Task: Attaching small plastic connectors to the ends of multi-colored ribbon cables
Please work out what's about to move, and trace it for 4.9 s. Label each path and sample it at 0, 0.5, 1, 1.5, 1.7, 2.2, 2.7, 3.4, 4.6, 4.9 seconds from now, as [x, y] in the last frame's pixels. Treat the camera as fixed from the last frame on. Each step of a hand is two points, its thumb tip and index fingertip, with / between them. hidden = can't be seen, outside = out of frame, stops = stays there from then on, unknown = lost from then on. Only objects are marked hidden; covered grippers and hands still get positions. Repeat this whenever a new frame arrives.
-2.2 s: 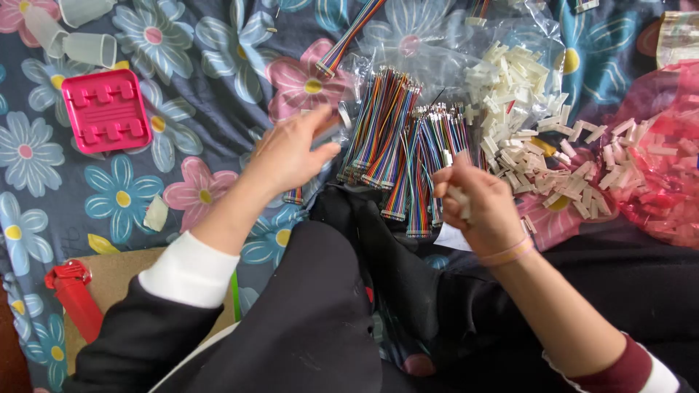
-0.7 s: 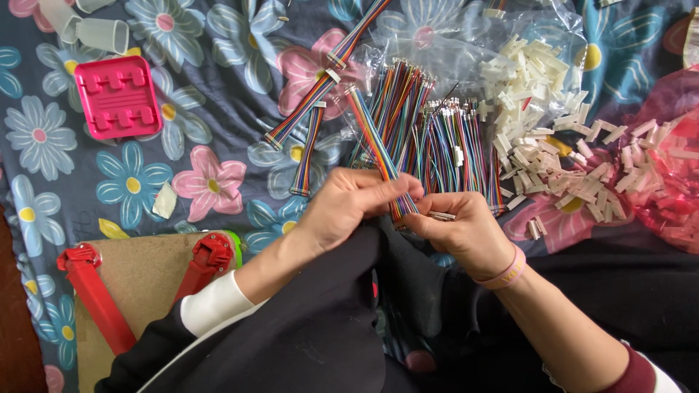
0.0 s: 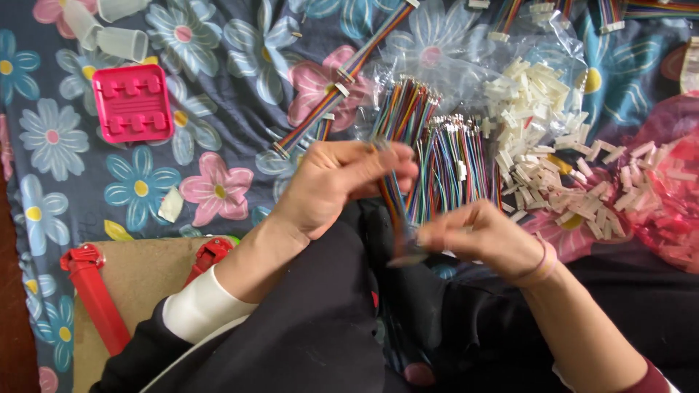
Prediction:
rainbow ribbon cable: [393, 202] [408, 254] [407, 258] [405, 259] [404, 259] [403, 256] [397, 254] [388, 185] [357, 248] [355, 248]
handful of white plastic connectors: [468, 222] [485, 216] [485, 212] [474, 241] [483, 225] [476, 229] [488, 216] [467, 222] [464, 222] [461, 224]
small white plastic connector: hidden hidden hidden hidden hidden hidden hidden [450, 201] [429, 218] [425, 226]
left hand: [397, 153]/[409, 153] [447, 230]/[449, 231] [453, 227]/[431, 248] [445, 229]/[445, 239] [445, 231]/[446, 239] [440, 234]/[446, 236] [449, 223]/[444, 229] [404, 141]/[414, 145] [411, 243]/[413, 250] [409, 246]/[409, 253]
right hand: [418, 237]/[418, 246] [440, 201]/[427, 204] [443, 193]/[440, 189] [443, 193]/[429, 200] [439, 195]/[429, 200] [439, 197]/[430, 204] [451, 189]/[442, 192] [455, 207]/[431, 169] [436, 225]/[418, 202] [432, 233]/[420, 218]

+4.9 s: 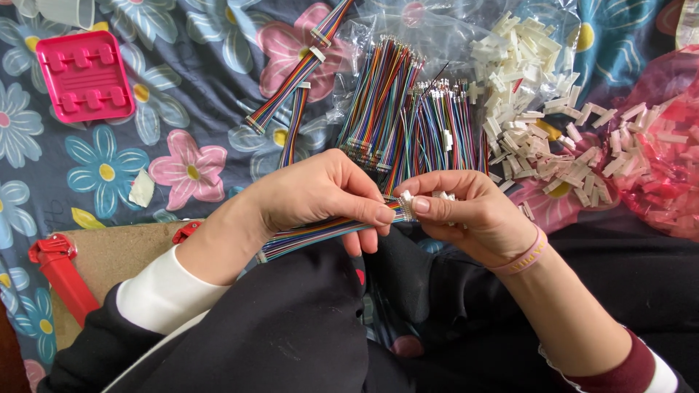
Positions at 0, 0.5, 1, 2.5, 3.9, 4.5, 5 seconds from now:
handful of white plastic connectors: [444, 198] [444, 200] [442, 202] [459, 222] [444, 207] [458, 227] [447, 200]
small white plastic connector: [406, 201] [401, 206] [403, 212] [412, 200] [405, 216] [413, 210] [409, 207]
left hand: [390, 224]/[390, 231] [383, 227]/[383, 232] [382, 231]/[382, 235] [390, 215]/[396, 218] [385, 232]/[388, 237] [385, 232]/[389, 235] [391, 229]/[391, 230]

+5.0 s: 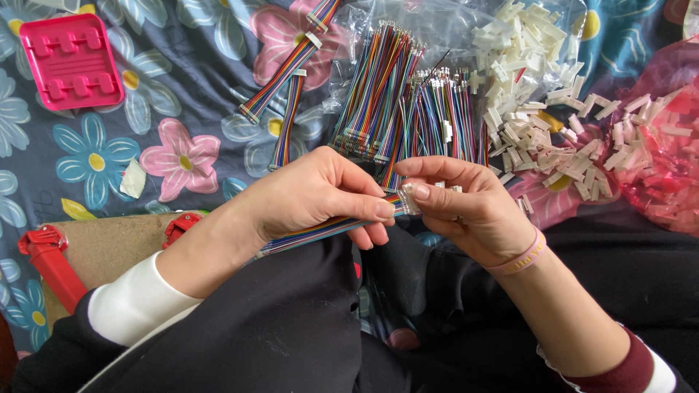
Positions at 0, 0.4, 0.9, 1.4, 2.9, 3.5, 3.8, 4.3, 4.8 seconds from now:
rainbow ribbon cable: [330, 228] [327, 226] [326, 226] [326, 223] [326, 226] [328, 216] [325, 212] [327, 197] [341, 168]
handful of white plastic connectors: [449, 189] [451, 189] [446, 191] [446, 191] [443, 196] [436, 203] [435, 202] [441, 195] [454, 182]
small white plastic connector: [410, 196] [406, 196] [405, 199] [404, 198] [399, 194] [394, 198] [395, 196] [404, 183] [416, 168]
left hand: [391, 219]/[391, 219] [389, 217]/[390, 220] [387, 218]/[388, 221] [385, 216]/[386, 220] [382, 215]/[384, 221] [377, 211]/[380, 229] [380, 210]/[378, 231] [390, 188]/[376, 200] [398, 178]/[386, 178]
right hand: [414, 190]/[402, 172] [411, 196]/[403, 181] [411, 200]/[402, 184] [410, 198]/[400, 185] [400, 202]/[399, 188] [387, 207]/[389, 196] [390, 205]/[393, 196] [400, 189]/[398, 179] [419, 175]/[414, 168]

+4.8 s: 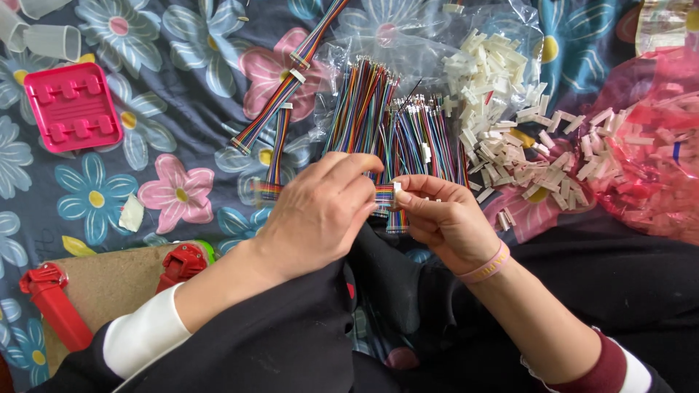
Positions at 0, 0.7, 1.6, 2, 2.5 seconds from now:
rainbow ribbon cable: [325, 194] [276, 122] [261, 105] stops
small white plastic connector: [396, 190] [320, 94] [294, 69] stops
left hand: [378, 201]/[367, 202] [304, 124]/[305, 109] [357, 225]/[365, 205] [356, 223]/[362, 206] [354, 223]/[359, 207]
right hand: [400, 197]/[395, 190] [412, 174]/[401, 175] [454, 188]/[464, 188] [452, 199]/[466, 196] [448, 193]/[463, 190]

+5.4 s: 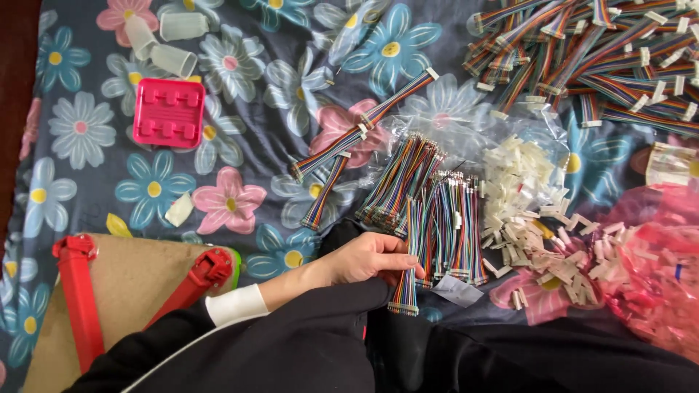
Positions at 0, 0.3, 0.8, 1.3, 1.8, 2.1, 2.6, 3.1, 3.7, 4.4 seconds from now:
rainbow ribbon cable: [410, 258] [410, 242] [422, 216] [438, 218] [430, 210] [427, 212] [423, 211] [431, 215] [421, 210] [415, 218]
left hand: [420, 263]/[415, 269] [416, 249]/[421, 260] [430, 233]/[414, 245] [437, 262]/[451, 261] [446, 257]/[441, 264] [450, 246]/[444, 259] [446, 253]/[446, 256] [451, 261]/[453, 261] [441, 236]/[442, 244] [427, 216]/[434, 219]

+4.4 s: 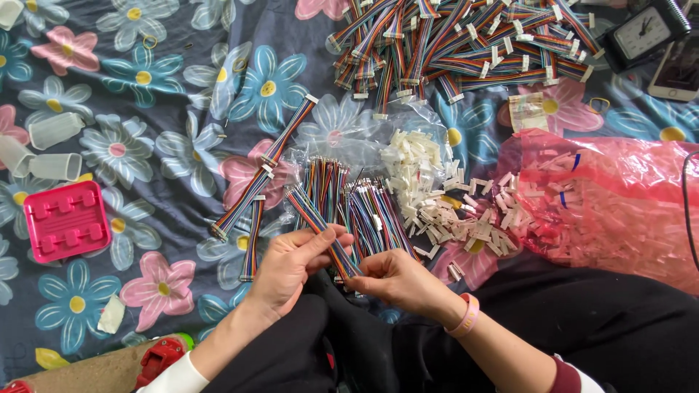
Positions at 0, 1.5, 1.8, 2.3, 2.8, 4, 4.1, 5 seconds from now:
rainbow ribbon cable: [325, 235] [343, 272] [344, 266] [345, 263] [347, 270] [347, 275] [347, 275] [344, 261]
left hand: [332, 230]/[343, 229] [364, 271]/[354, 291] [367, 261]/[369, 277] [368, 259]/[371, 267] [372, 267]/[373, 267] [372, 266]/[374, 270] [373, 267]/[375, 272] [372, 252]/[378, 259]
right hand: [349, 284]/[367, 294] [357, 258]/[357, 261] [364, 247]/[362, 250] [379, 230]/[374, 250] [375, 232]/[381, 257] [376, 232]/[370, 254] [375, 235]/[369, 254] [373, 236]/[365, 236]

